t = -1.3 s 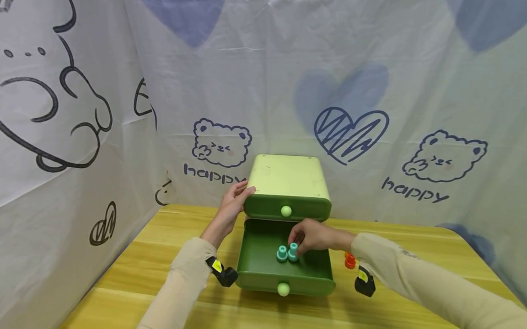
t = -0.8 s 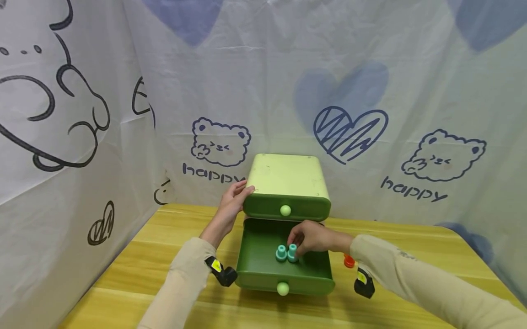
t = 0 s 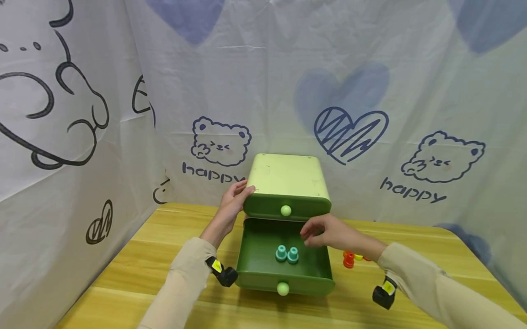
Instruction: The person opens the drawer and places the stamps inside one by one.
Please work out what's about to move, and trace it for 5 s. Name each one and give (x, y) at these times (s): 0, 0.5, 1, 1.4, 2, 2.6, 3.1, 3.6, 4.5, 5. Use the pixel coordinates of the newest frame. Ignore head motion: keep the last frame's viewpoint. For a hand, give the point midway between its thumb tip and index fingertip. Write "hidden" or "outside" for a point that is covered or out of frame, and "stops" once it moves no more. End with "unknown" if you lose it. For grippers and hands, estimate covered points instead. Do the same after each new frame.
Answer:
red stamp: (349, 261) (349, 261) (349, 261) (349, 261) (349, 261) (349, 262) (349, 262) (349, 257) (343, 241) (340, 238)
right hand: (300, 236) (321, 228) (338, 234) (347, 243) (344, 250) (343, 253) (342, 252) (341, 247) (336, 232) (332, 229)

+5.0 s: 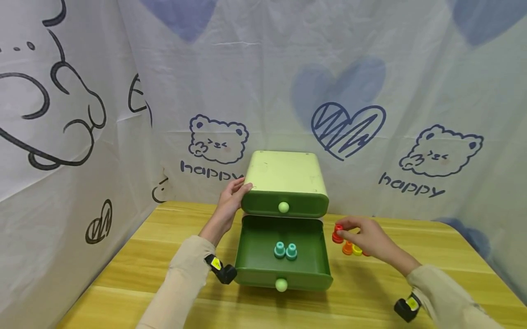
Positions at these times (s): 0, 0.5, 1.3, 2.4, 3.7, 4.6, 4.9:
red stamp: (338, 234) (332, 232) (313, 237) (298, 249) stops
right hand: (330, 226) (324, 224) (307, 231) (294, 242) (295, 238) (287, 279) (284, 289)

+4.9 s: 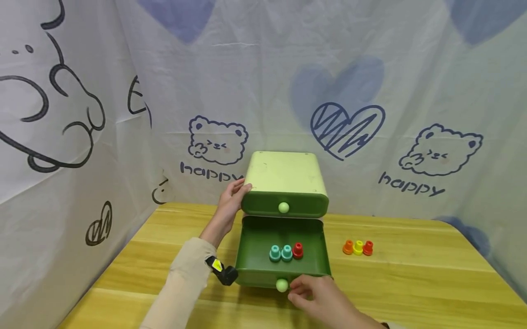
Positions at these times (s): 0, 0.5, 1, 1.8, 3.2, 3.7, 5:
green drawer with round knob: (283, 259) (283, 258) (283, 257) (281, 241) (283, 226) stops
right hand: (285, 289) (277, 289) (274, 286) (274, 255) (277, 231) (278, 230) (298, 249)

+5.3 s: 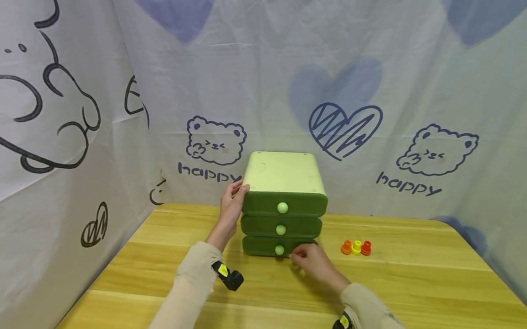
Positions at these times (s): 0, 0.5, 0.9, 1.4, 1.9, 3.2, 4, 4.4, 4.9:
green drawer with round knob: (280, 247) (280, 247) (280, 247) (280, 248) (280, 251) (279, 260) (279, 267) (279, 270) (279, 271)
right hand: (287, 251) (276, 251) (275, 251) (274, 253) (275, 258) (274, 275) (272, 289) (271, 294) (276, 304)

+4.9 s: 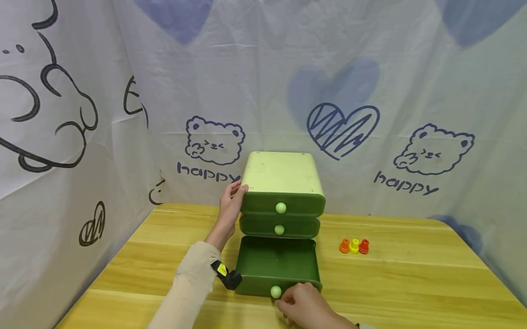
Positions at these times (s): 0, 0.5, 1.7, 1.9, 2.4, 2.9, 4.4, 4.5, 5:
red stamp: (364, 247) (364, 247) (364, 247) (364, 247) (364, 247) (364, 246) (357, 235) (355, 236) (338, 242)
right hand: (275, 302) (293, 272) (348, 234) (355, 232) (359, 236) (358, 239) (349, 230) (346, 231) (331, 237)

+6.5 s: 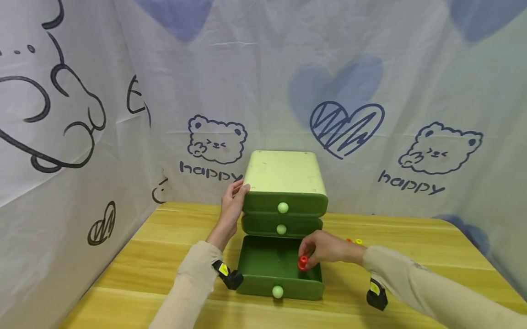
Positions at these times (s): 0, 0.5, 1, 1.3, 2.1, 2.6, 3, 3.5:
red stamp: (303, 263) (291, 269) (281, 264) (276, 265) stops
right hand: (300, 258) (288, 263) (279, 259) (275, 259) (274, 259) (278, 257) (287, 252) (308, 245)

